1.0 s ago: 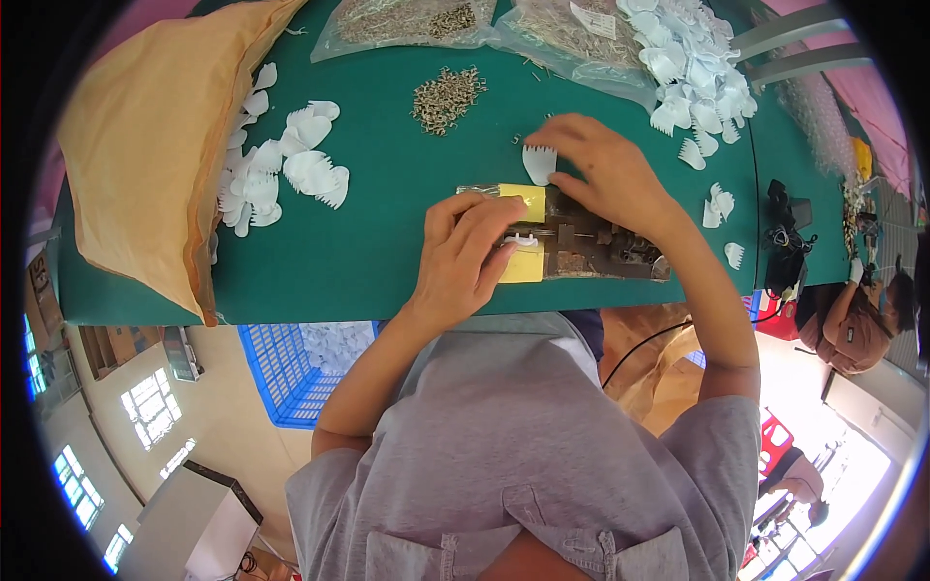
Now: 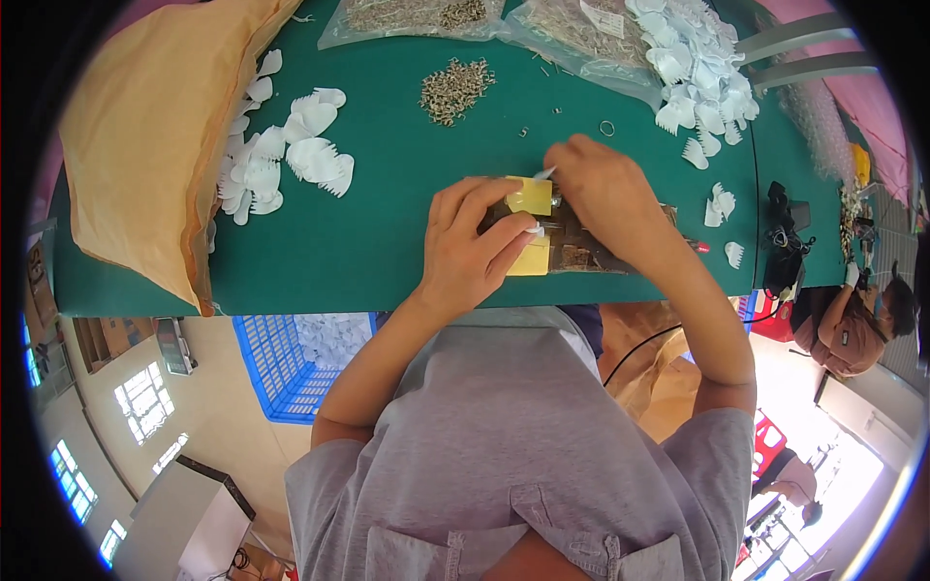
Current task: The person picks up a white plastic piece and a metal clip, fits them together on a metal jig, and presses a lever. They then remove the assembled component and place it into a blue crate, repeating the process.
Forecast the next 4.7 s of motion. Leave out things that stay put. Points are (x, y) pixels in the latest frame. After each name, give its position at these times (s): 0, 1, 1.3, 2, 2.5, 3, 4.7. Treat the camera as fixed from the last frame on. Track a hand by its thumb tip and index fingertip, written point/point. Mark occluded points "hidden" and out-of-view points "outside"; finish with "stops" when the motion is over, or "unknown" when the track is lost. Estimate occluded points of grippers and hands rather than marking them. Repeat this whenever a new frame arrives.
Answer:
white toothed plastic claw piece: (545, 174) (523, 217) (531, 219) (533, 219) (533, 227) (529, 224) (522, 219)
left hand: (522, 235)/(526, 224) (522, 234)/(511, 175) (522, 236)/(527, 202) (521, 234)/(533, 216) stops
right hand: (559, 179)/(557, 165) (535, 212)/(532, 198) (552, 152)/(546, 137) (533, 134)/(526, 124) (541, 133)/(537, 123) (526, 133)/(525, 127) (543, 223)/(542, 214)

